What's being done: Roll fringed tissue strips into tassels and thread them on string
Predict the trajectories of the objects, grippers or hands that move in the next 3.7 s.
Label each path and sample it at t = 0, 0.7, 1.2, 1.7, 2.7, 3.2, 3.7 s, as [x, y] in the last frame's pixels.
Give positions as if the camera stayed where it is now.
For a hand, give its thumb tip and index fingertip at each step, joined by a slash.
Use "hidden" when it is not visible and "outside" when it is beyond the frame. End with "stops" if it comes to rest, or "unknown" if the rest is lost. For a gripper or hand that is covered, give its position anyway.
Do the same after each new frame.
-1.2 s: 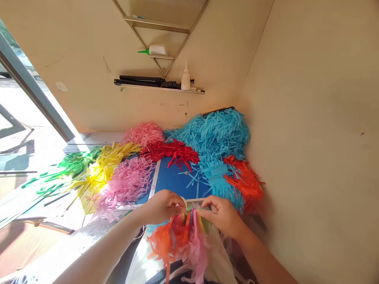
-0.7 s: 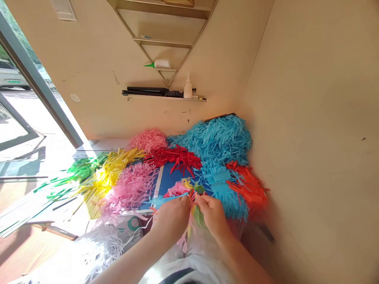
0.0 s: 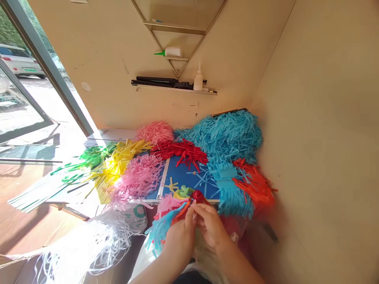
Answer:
multicolored tissue tassel bunch: [176, 209] [175, 215] [170, 222] [172, 227] [175, 240] [150, 225] [124, 210]
white string: hidden [184, 225] [182, 239] [196, 249] [193, 211] [197, 190] [234, 220]
left hand: [188, 224]/[191, 207] [197, 246]/[200, 248] [194, 247]/[199, 255] [187, 248]/[191, 248] [192, 212]/[195, 221] unknown
right hand: [193, 204]/[193, 213] [191, 210]/[192, 218] [187, 217]/[189, 225] [191, 216]/[196, 226] [194, 207]/[198, 217] [284, 204]/[285, 211] [314, 198]/[305, 175]

